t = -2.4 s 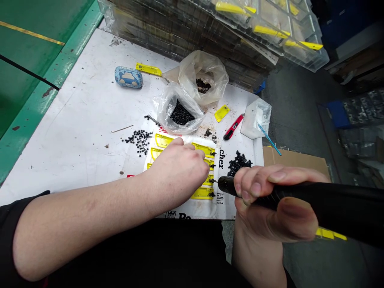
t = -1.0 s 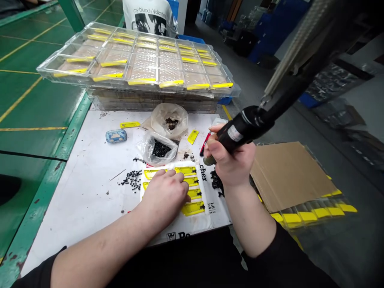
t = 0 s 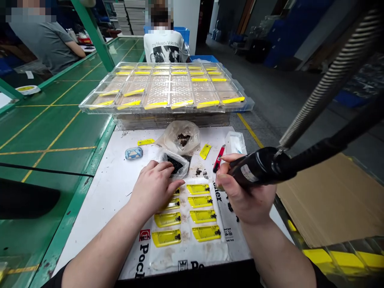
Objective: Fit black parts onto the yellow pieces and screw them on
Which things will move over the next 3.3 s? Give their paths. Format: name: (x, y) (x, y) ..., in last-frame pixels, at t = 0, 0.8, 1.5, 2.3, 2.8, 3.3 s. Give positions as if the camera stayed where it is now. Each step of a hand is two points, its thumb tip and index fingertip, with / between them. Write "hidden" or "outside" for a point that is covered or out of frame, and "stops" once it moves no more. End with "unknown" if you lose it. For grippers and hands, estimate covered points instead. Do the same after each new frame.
black electric screwdriver: (252, 169) (254, 169) (294, 188) (278, 194) (271, 196) (253, 199)
left hand: (182, 180)/(175, 171) (175, 172)/(178, 165) (200, 201)/(211, 191) (203, 204)/(212, 197) (203, 207)/(214, 197) (206, 230)/(197, 227)
right hand: (217, 176)/(226, 173) (218, 179)/(226, 160) (299, 212)/(256, 178) (302, 219)/(255, 178) (316, 226)/(258, 182) (264, 224)/(232, 187)

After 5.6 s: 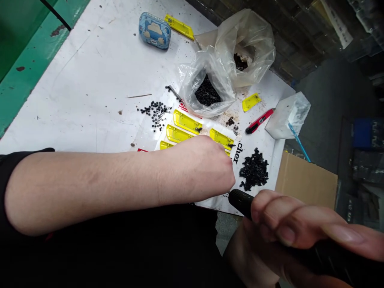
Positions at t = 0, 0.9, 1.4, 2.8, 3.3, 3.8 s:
black electric screwdriver: (324, 256) (344, 256) (341, 259) (380, 245) hidden outside
left hand: (210, 176)/(204, 183) (208, 172)/(200, 178) (207, 173)/(201, 179) (207, 173)/(200, 178) (217, 166)/(204, 150) (211, 123)/(207, 109)
right hand: (316, 256)/(288, 233) outside/(316, 246) (279, 245)/(319, 240) outside/(333, 204) unknown

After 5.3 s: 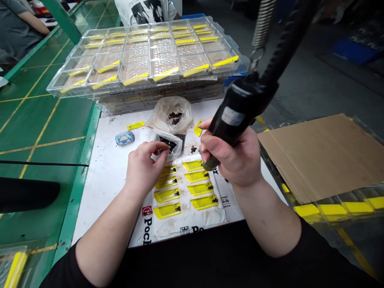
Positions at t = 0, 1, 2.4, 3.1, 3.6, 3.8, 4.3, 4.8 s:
black electric screwdriver: (233, 118) (264, 130) (255, 142) (213, 136) (206, 137) (203, 144) (207, 149) (207, 152)
left hand: (165, 152)/(168, 149) (190, 172)/(198, 157) (199, 177)/(201, 169) (171, 153)/(174, 153) (172, 166)/(175, 164) (182, 175)/(184, 169) (186, 178)/(186, 178) (183, 178)/(187, 179)
right hand: (205, 141)/(203, 130) (281, 140)/(239, 123) (285, 160)/(242, 129) (189, 154)/(191, 133) (192, 151)/(194, 131) (211, 145)/(206, 125) (224, 139)/(214, 129) (225, 137)/(214, 131)

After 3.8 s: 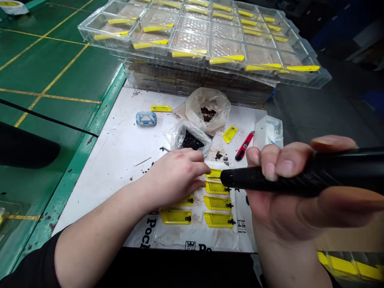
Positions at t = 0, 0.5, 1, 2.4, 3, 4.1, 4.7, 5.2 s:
black electric screwdriver: (318, 174) (333, 186) (331, 191) (339, 190) (236, 119) (213, 128) (227, 138) (244, 138)
left hand: (204, 182)/(207, 176) (211, 188)/(210, 187) (207, 186)/(211, 190) (201, 183)/(204, 172) (175, 170)/(178, 167) (177, 169)/(176, 168) (177, 171)/(173, 166) (177, 168)/(170, 163)

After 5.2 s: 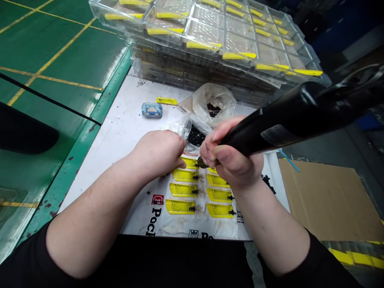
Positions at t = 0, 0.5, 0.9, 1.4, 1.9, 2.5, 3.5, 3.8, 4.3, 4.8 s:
black electric screwdriver: (267, 128) (269, 125) (270, 125) (269, 124) (264, 126) (269, 122) (266, 126) outside (329, 128) (314, 126)
left hand: (182, 160)/(175, 156) (182, 161)/(175, 156) (182, 160)/(175, 157) (182, 161)/(176, 157) (184, 160)/(178, 155) (182, 162)/(176, 155) (182, 162)/(175, 157) (182, 163)/(175, 160) (202, 154)/(196, 144) (203, 152)/(199, 141)
right hand: (214, 151)/(218, 139) (215, 143)/(215, 137) (214, 139)/(216, 136) (214, 142)/(218, 126) (210, 143)/(213, 138) (212, 137)/(216, 139) (214, 135)/(215, 133) (327, 146)/(297, 117) (312, 151)/(269, 126) (286, 142)/(260, 127)

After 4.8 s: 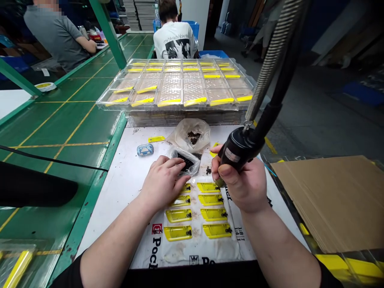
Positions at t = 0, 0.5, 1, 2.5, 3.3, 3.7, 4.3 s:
black electric screwdriver: (237, 150) (236, 148) (239, 148) (280, 168) (263, 173) (261, 176) (262, 178)
left hand: (189, 176)/(186, 167) (192, 181)/(186, 167) (190, 176)/(186, 166) (195, 185)/(203, 177) (199, 191)/(208, 185) (201, 193)/(208, 186) (202, 193)/(209, 188)
right hand: (216, 167)/(212, 153) (216, 165)/(216, 150) (211, 160)/(219, 144) (291, 174)/(259, 150) (288, 183)/(258, 160) (280, 188)/(259, 162) (318, 189)/(264, 163)

